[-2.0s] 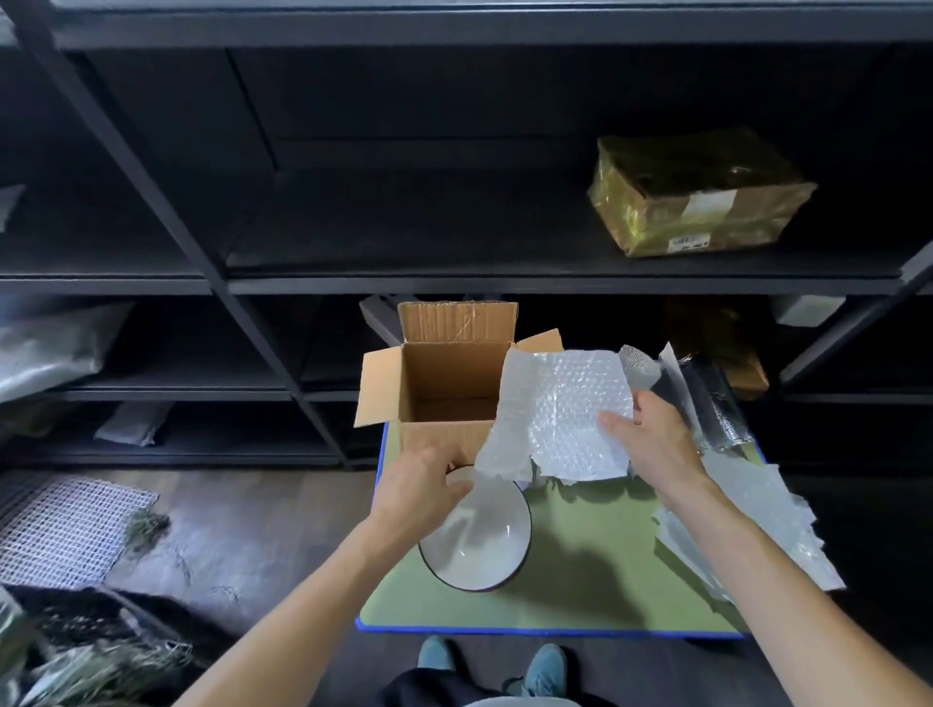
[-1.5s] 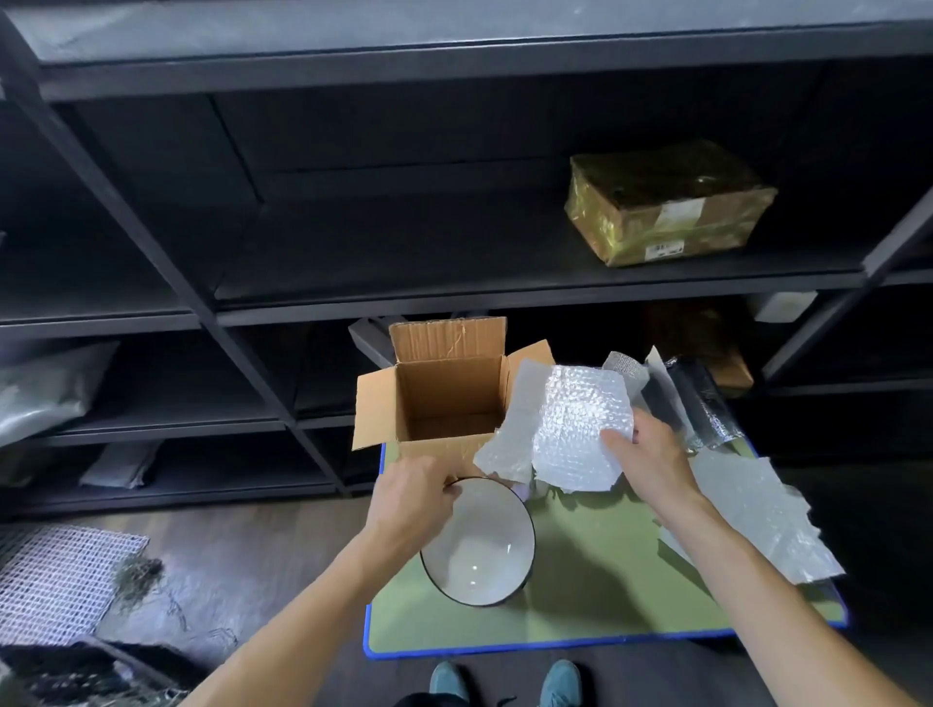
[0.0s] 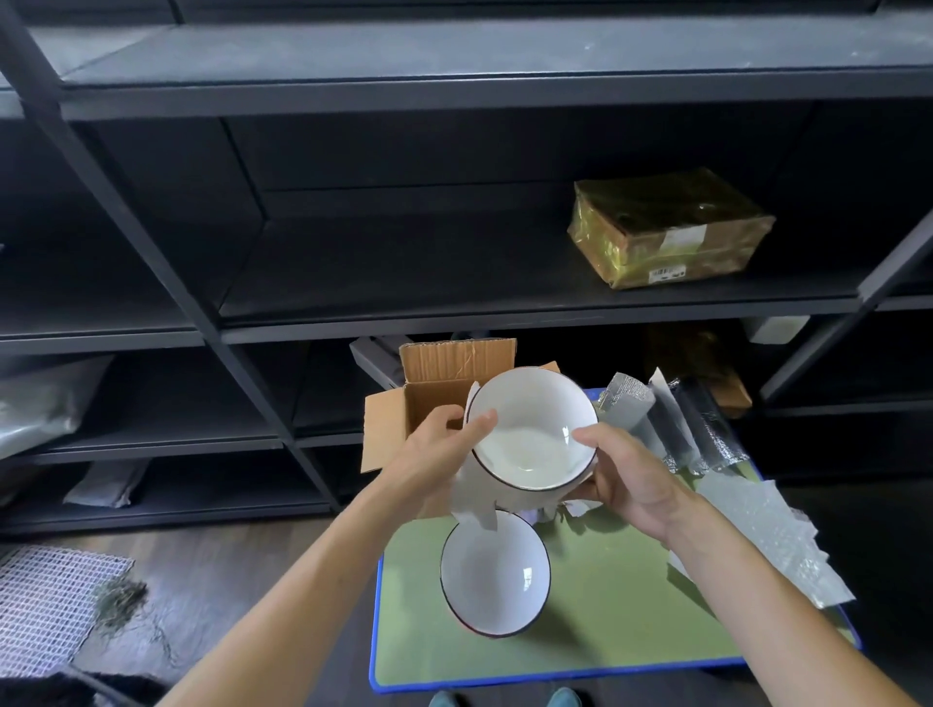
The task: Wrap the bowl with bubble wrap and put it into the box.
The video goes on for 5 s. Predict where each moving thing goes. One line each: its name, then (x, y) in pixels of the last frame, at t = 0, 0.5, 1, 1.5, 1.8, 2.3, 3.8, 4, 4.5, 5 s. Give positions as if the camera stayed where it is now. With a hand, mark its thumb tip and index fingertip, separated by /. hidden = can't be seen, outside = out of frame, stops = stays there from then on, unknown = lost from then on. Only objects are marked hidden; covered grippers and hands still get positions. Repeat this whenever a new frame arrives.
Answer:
white bowl with dark rim: (532, 429) (492, 439) (476, 419) (471, 409) (469, 414) (471, 423) (464, 450) stops
bubble wrap sheet with torn edge: (503, 496) (486, 502) (473, 478) (471, 460) (466, 459) hidden hidden hidden hidden hidden
left hand: (496, 406)/(471, 413) (443, 442)/(453, 418) (434, 428)/(447, 405) (424, 392)/(436, 406) (432, 395)/(435, 399) (452, 400)/(421, 407) (456, 435)/(431, 441) (452, 430)/(430, 433) (439, 434)/(441, 411) (516, 479)/(520, 465)
right hand: (572, 434)/(541, 431) (526, 439)/(508, 433) (509, 413)/(503, 405) (514, 407)/(500, 412) (508, 416)/(499, 414) (488, 424)/(509, 395) (473, 452)/(498, 418) (476, 450)/(494, 425) (480, 440)/(479, 419) (570, 492)/(563, 465)

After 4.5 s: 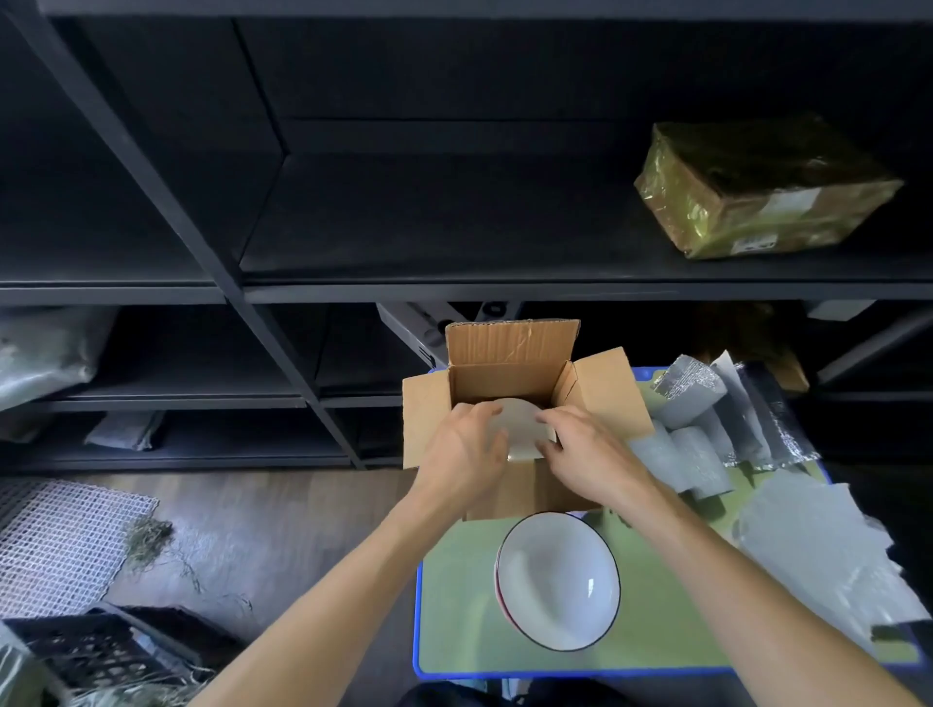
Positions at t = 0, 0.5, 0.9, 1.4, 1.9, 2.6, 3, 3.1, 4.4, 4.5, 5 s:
white bowl with dark rim: (558, 580) (558, 580) (558, 580) (558, 580) (558, 580) (558, 580) (558, 580) (558, 580) (563, 582) (562, 575) (586, 504)
square bubble wrap sheet: (816, 547) (816, 547) (816, 547) (816, 547) (814, 550) (794, 486) (730, 471) (715, 472) (630, 472) (639, 458) (585, 546)
left hand: (499, 428)/(498, 399) (594, 492)/(592, 470) (732, 537)/(718, 509) (803, 545)/(775, 515) (756, 531)/(754, 510) (734, 494)/(747, 494) (692, 469)/(687, 473) (677, 471)/(674, 477) (505, 530)/(508, 523) (503, 523)/(507, 518) (512, 474)/(522, 473)
right hand: (542, 434)/(537, 407) (648, 503)/(637, 469) (785, 557)/(774, 517) (904, 617)/(889, 584) (874, 601)/(881, 608) (855, 521)/(872, 556) (819, 527)/(799, 514) (786, 499)/(780, 501) (686, 500)/(713, 523) (699, 494)/(712, 516) (625, 532)/(603, 513)

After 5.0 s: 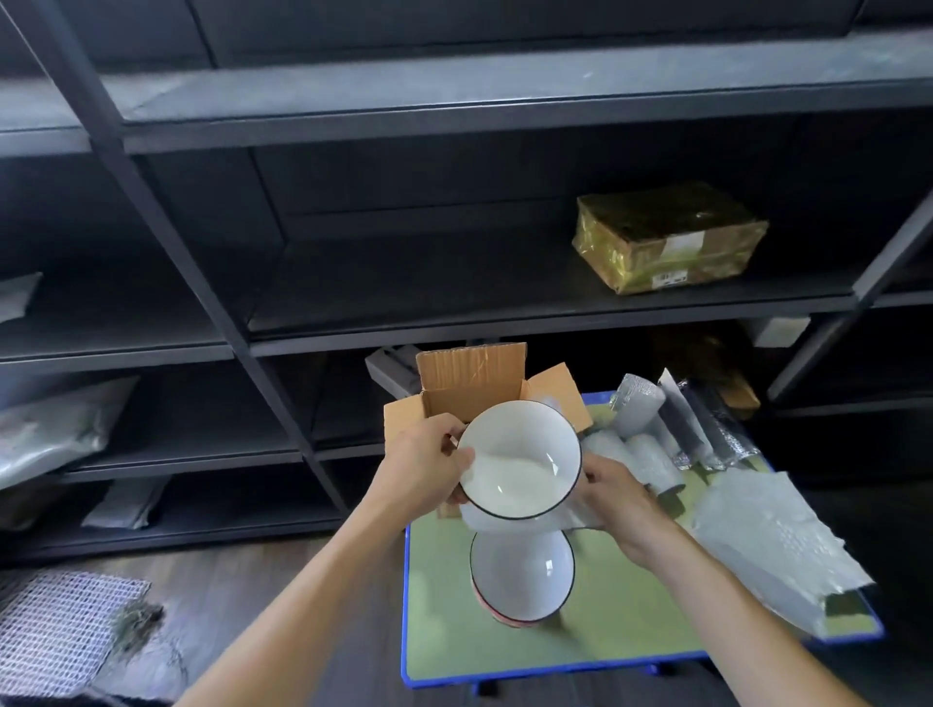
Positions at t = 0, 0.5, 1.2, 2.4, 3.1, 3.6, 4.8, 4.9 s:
white bowl with dark rim: (519, 459) (513, 465) (516, 455) (500, 427) (486, 373) (489, 393) (483, 438) (483, 439)
square bubble wrap sheet: (539, 520) (526, 530) (509, 519) (500, 486) (498, 421) (499, 441) hidden hidden
left hand: (464, 447)/(472, 447) (456, 457)/(464, 455) (478, 426)/(475, 446) (475, 432)/(474, 419) (454, 367)/(468, 376) (449, 381)/(458, 401) (478, 422)/(446, 426) (478, 425)/(445, 428)
right hand: (557, 486)/(546, 482) (582, 428)/(534, 448) (549, 456)/(525, 461) (520, 427)/(523, 420) (519, 354)/(509, 369) (520, 379)/(511, 387) (505, 436)/(517, 406) (505, 437)/(518, 406)

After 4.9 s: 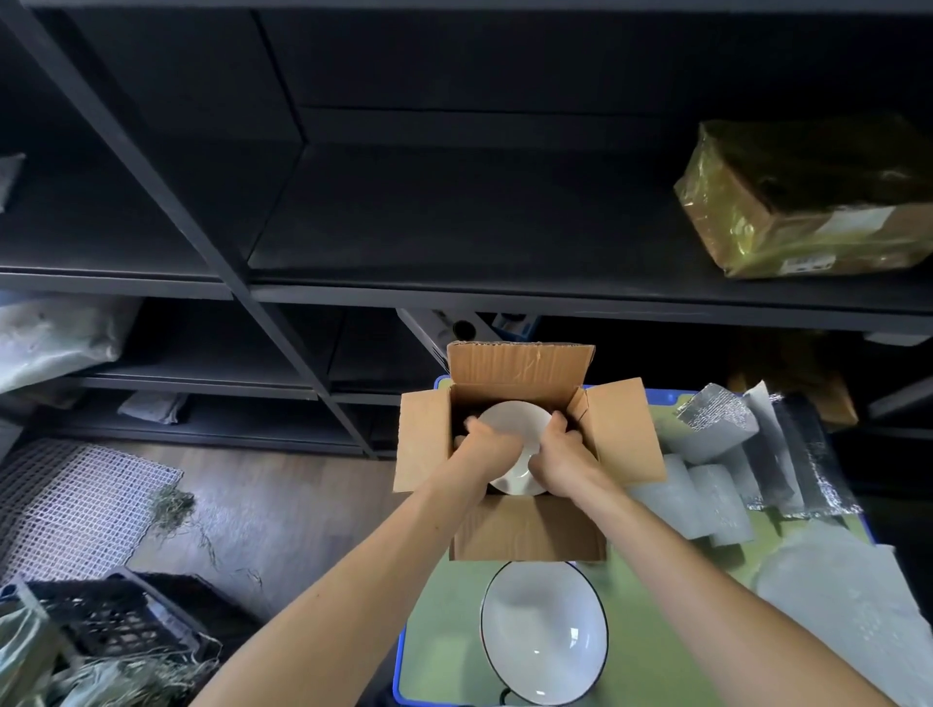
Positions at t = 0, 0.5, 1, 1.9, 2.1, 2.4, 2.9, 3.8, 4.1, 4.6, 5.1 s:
left hand: (513, 436)/(472, 424) (512, 443)/(468, 428) (495, 440)/(480, 417) (496, 456)/(495, 440) (476, 454)/(478, 455) (484, 450)/(488, 449) (491, 471)/(495, 458) (754, 618)/(768, 588) (850, 644)/(822, 612) (791, 635)/(798, 631) (811, 634)/(828, 642)
right hand: (545, 454)/(566, 412) (536, 468)/(560, 416) (537, 463)/(556, 421) (540, 464)/(549, 453) (544, 464)/(549, 453) (541, 467)/(547, 457) (541, 481)/(536, 466) (841, 680)/(827, 624) outside outside (901, 688)/(913, 681)

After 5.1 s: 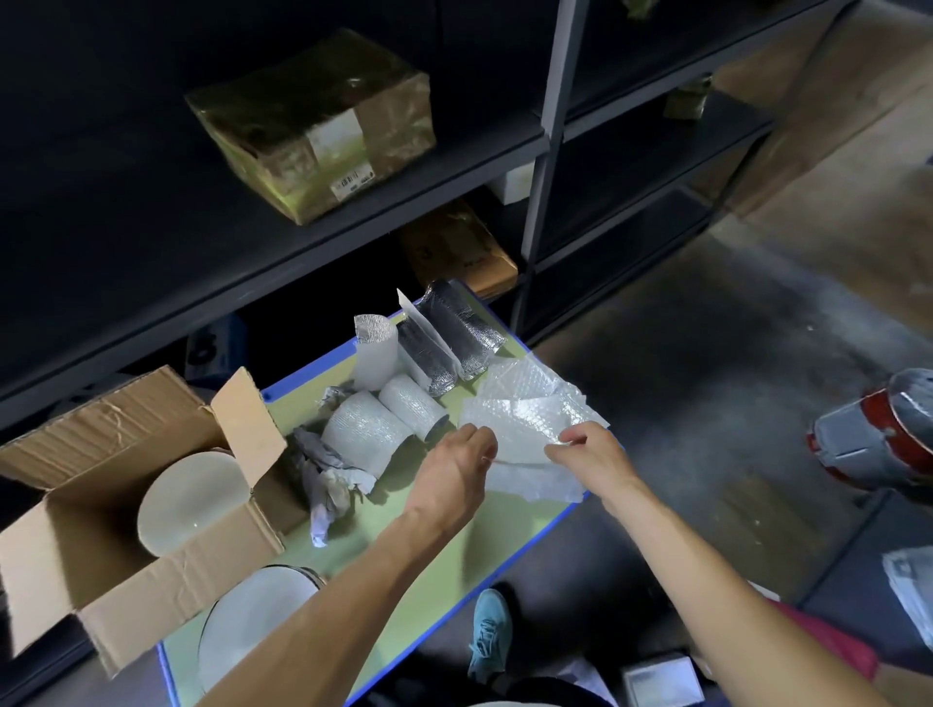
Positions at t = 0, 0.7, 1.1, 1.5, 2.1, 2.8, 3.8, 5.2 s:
white bowl with dark rim: (258, 625) (258, 625) (258, 625) (258, 625) (267, 643) (289, 604) (355, 483) (267, 512)
rectangular bubble wrap sheet: (525, 423) (487, 406) (390, 438) (353, 478) (383, 497) (419, 465) (433, 509) (342, 548)
left hand: (478, 461)/(486, 459) (416, 480)/(433, 469) (276, 540)/(284, 541) (202, 631)/(194, 618) (190, 647)/(199, 632) (206, 609)/(213, 607) (266, 521)/(278, 497) (198, 535)/(230, 533)
right hand: (549, 449)/(561, 436) (523, 436)/(531, 433) (422, 447)/(442, 450) (353, 485)/(355, 483) (393, 512)/(373, 511) (441, 504)/(435, 505) (415, 522)/(377, 480) (301, 465)/(310, 489)

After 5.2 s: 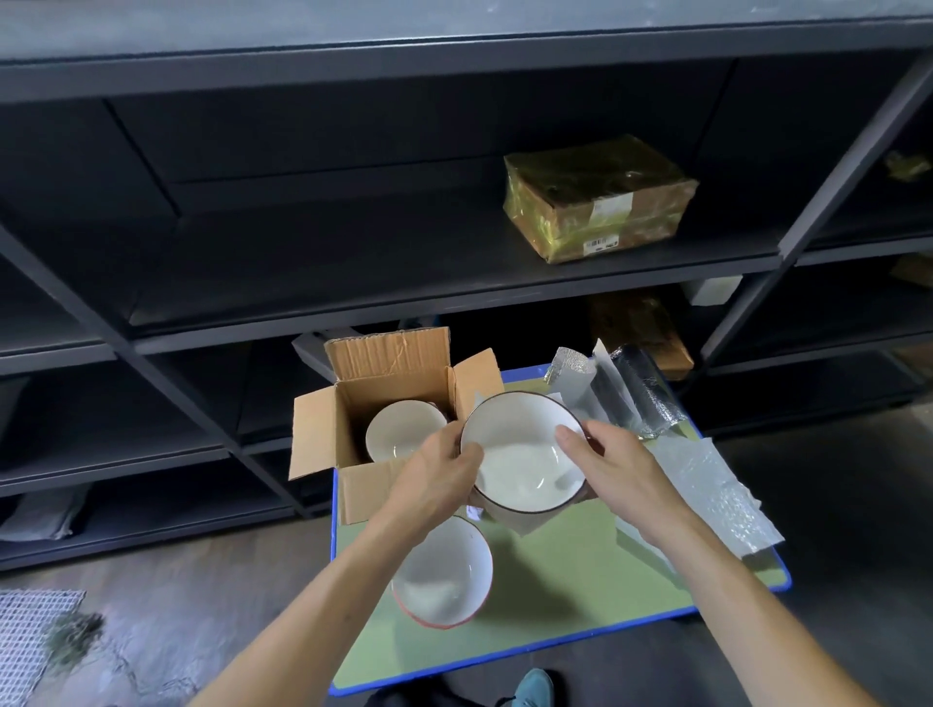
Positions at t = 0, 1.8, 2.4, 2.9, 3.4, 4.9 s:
white bowl with dark rim: (523, 452) (403, 422) stops
left hand: (472, 446)/(485, 457) (386, 419)/(366, 399) (369, 429)/(364, 406) (373, 423)/(366, 397) (384, 440)/(376, 405) (387, 446)/(369, 417)
right hand: (561, 429)/(556, 450) (441, 415)/(445, 395) (438, 426)/(445, 389) (439, 426)/(447, 385) (446, 432)/(433, 401) (421, 431)/(431, 424)

